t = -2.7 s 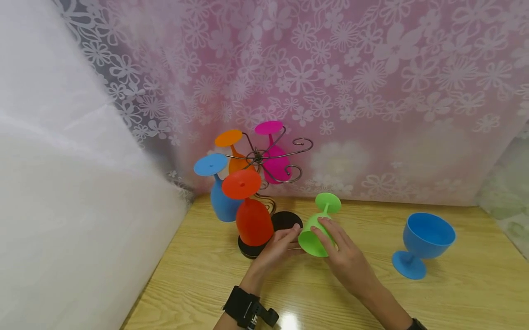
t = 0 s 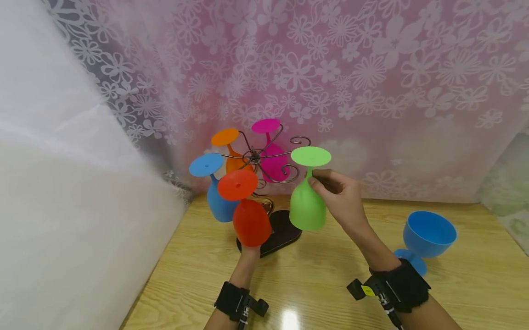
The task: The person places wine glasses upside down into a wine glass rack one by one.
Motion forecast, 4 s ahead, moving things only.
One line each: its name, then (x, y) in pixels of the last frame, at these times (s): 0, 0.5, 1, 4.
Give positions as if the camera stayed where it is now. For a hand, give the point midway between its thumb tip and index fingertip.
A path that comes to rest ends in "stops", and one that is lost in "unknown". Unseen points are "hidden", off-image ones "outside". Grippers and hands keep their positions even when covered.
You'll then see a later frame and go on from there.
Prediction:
green plastic wine glass: (308, 195) (292, 202) (291, 206) (267, 216)
blue plastic wine glass: (426, 241) (426, 241) (426, 241) (361, 239)
right hand: (314, 178) (292, 184) (294, 191) (369, 243)

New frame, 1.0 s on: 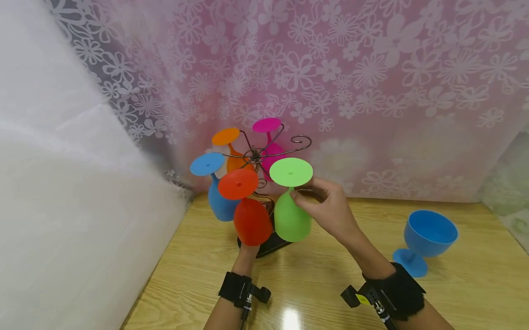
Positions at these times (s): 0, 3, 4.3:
green plastic wine glass: (292, 205) (268, 215) (268, 215)
blue plastic wine glass: (427, 240) (361, 237) (330, 236)
left hand: (254, 207) (292, 242) (320, 240)
right hand: (295, 190) (370, 242) (352, 235)

